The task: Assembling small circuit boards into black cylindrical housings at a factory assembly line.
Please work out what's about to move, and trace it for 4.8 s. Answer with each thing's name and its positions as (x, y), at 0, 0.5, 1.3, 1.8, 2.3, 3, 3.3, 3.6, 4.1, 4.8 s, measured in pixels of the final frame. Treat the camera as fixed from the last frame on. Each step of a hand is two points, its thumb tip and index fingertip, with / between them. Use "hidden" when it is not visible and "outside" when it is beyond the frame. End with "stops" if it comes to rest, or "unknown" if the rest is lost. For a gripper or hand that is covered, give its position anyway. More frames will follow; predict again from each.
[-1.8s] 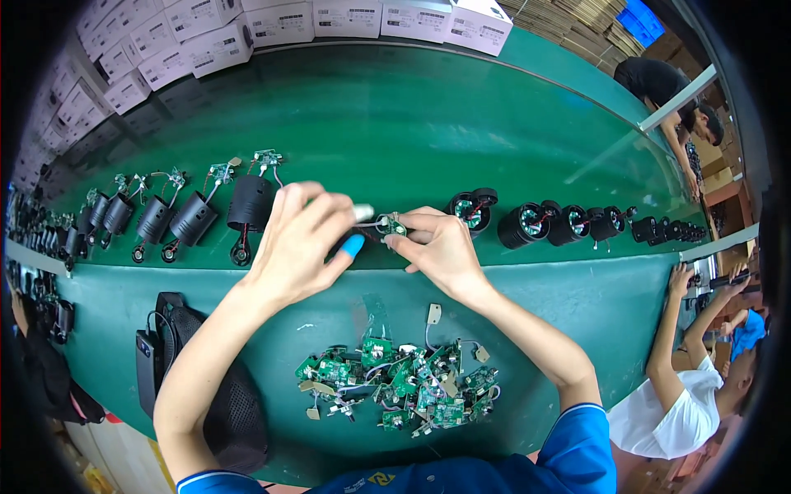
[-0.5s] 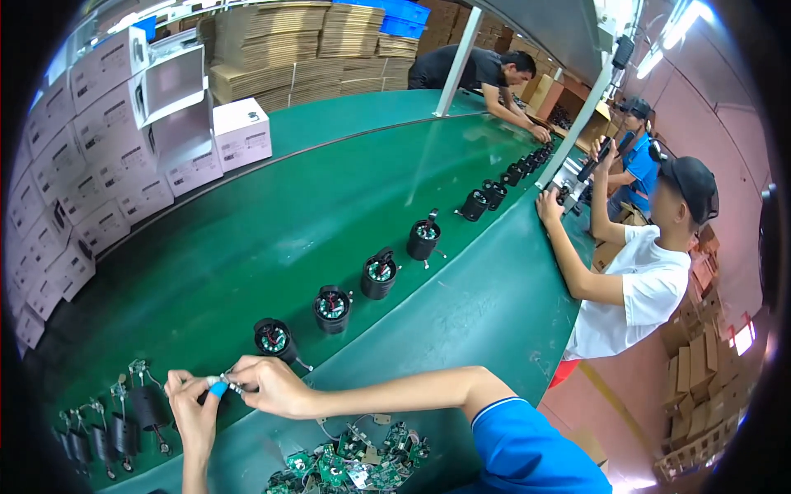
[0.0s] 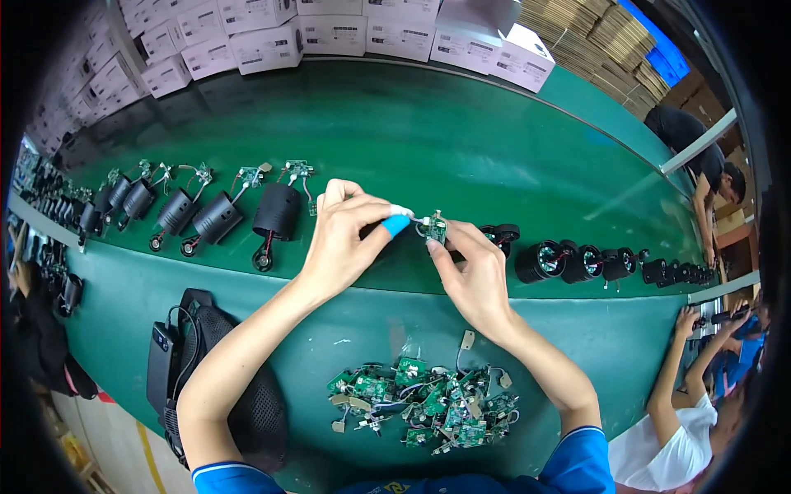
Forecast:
black cylindrical housing: hidden hidden hidden (346, 250) (356, 233) (369, 211) stops
black cylindrical housing: (492, 242) (492, 242) (492, 242) (492, 242) (492, 242) (435, 248) (408, 251) (408, 253) (408, 256) (407, 260)
green circuit board with wires: (434, 227) (431, 233) (431, 232) (429, 252) (425, 229) (418, 195) stops
green circuit board with wires: hidden hidden hidden hidden hidden (542, 316) (510, 299) (495, 292) (492, 286) (491, 271)
left hand: (388, 226)/(398, 212) (407, 237)/(408, 228) (408, 243)/(417, 233) (418, 254)/(419, 245) (497, 210)/(500, 182) (442, 284)/(465, 258) (444, 287)/(453, 276) (455, 266)/(462, 256) (454, 273)/(460, 265) (466, 271)/(470, 263)
right hand: (434, 248)/(435, 226) (442, 249)/(437, 223) (443, 251)/(441, 222) (440, 271)/(437, 242) (548, 375)/(538, 355) (551, 320)/(534, 311) (514, 308)/(506, 297) (494, 299)/(483, 293) (493, 302)/(488, 289) (491, 285)/(490, 272)

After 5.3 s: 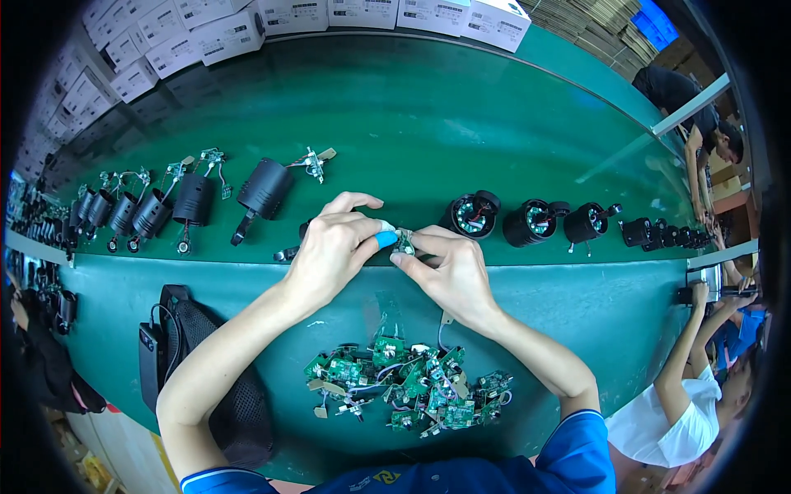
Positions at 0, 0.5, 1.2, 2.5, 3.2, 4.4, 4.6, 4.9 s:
black cylindrical housing: (470, 216) (470, 216) (470, 216) (470, 216) (470, 216) (431, 218) hidden hidden
green circuit board with wires: (404, 242) (413, 259) (411, 247) (392, 228) (401, 233) (360, 155) stops
green circuit board with wires: hidden hidden hidden hidden hidden (487, 351) (520, 301) (507, 270)
left hand: (373, 241)/(384, 230) (376, 229)/(382, 222) (382, 231)/(384, 226) (391, 240)/(398, 231) (391, 238)/(394, 230) (411, 245)/(411, 189) (430, 239)/(442, 200) (446, 237)/(452, 219)
right hand: (406, 260)/(405, 243) (421, 275)/(415, 249) (421, 261)/(418, 251) (417, 250)/(412, 227) (420, 254)/(418, 227) (506, 349)/(496, 325) (524, 319)/(507, 294) (515, 270)/(489, 266)

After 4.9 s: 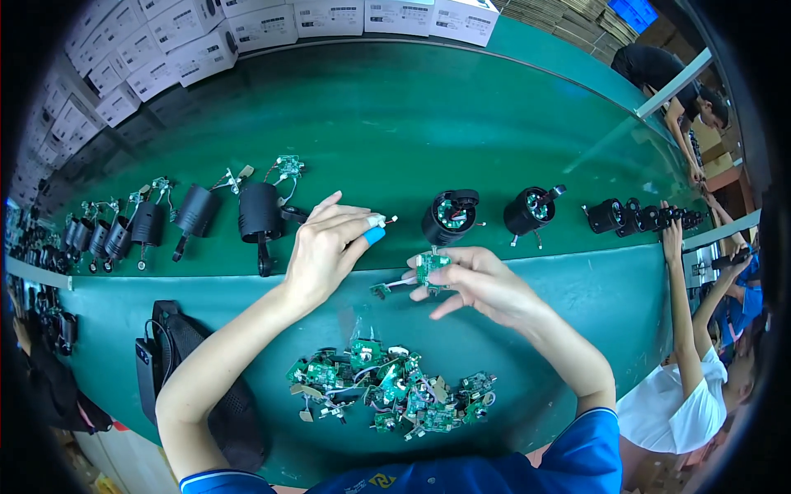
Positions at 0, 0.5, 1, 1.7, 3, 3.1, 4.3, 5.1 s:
green circuit board with wires: (431, 269) (400, 233) (393, 238) (398, 241) (412, 265) (413, 265) (415, 239) (351, 158)
left hand: (369, 240)/(374, 221) (364, 237)/(366, 231) (368, 237)/(367, 236) (371, 242)/(375, 238) (353, 238)/(359, 232) (355, 237)/(361, 230) (393, 251)/(393, 249) (445, 220)/(436, 199)
right hand: (438, 270)/(414, 266) (407, 249)/(407, 231) (398, 253)/(398, 229) (408, 258)/(408, 234) (409, 277)/(405, 252) (410, 278)/(405, 255) (419, 262)/(419, 237) (485, 375)/(472, 361)

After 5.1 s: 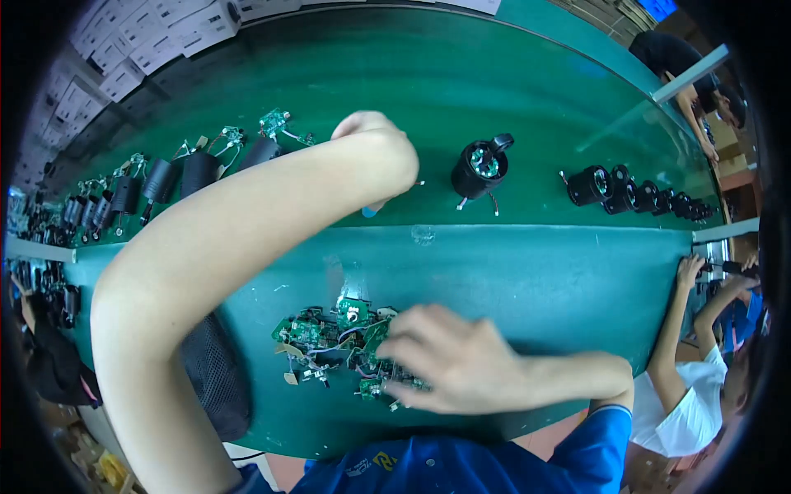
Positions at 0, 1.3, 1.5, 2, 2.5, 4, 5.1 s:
left hand: (376, 181)/(369, 160) (385, 196)/(392, 178) (385, 197)/(392, 185) (392, 195)/(395, 189) (395, 200)/(401, 195) (376, 208)/(389, 188) (399, 195)/(408, 182)
right hand: (403, 355)/(384, 337) (422, 203)/(425, 187) (424, 204)/(427, 188) (424, 198)/(426, 182) (422, 209)/(418, 195) (427, 213)/(425, 192) (441, 203)/(439, 187)

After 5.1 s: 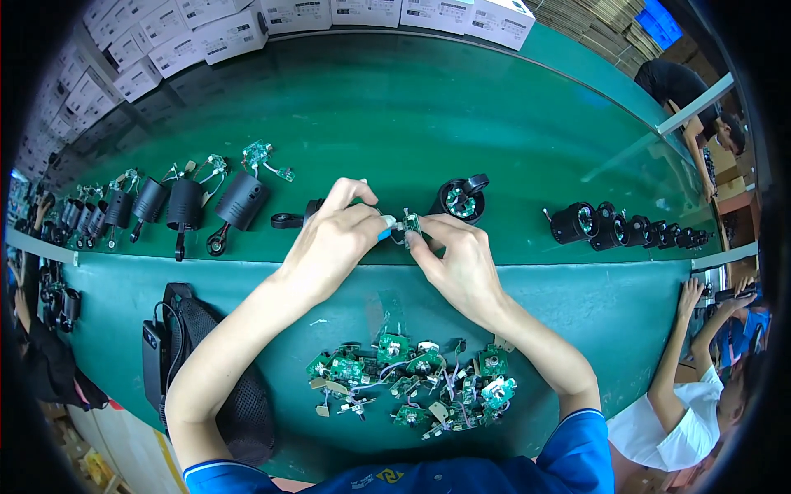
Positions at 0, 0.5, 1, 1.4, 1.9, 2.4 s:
black cylindrical housing: (315, 212) (331, 213) (346, 213) (357, 213) (325, 180) (325, 180)
green circuit board with wires: (409, 224) (402, 213) (403, 214) (379, 171) (333, 135) (333, 135)
green circuit board with wires: (498, 393) (498, 393) (498, 393) (498, 393) (539, 368) (535, 249)
left hand: (375, 231)/(385, 218) (380, 226)/(380, 214) (382, 230)/(384, 221) (365, 176)/(358, 159) (425, 221)/(425, 192) (442, 240)/(469, 213)
right hand: (418, 241)/(417, 224) (413, 233)/(413, 212) (414, 236)/(415, 216) (471, 247)/(475, 216) (539, 362)/(523, 350) (518, 263)/(502, 254)

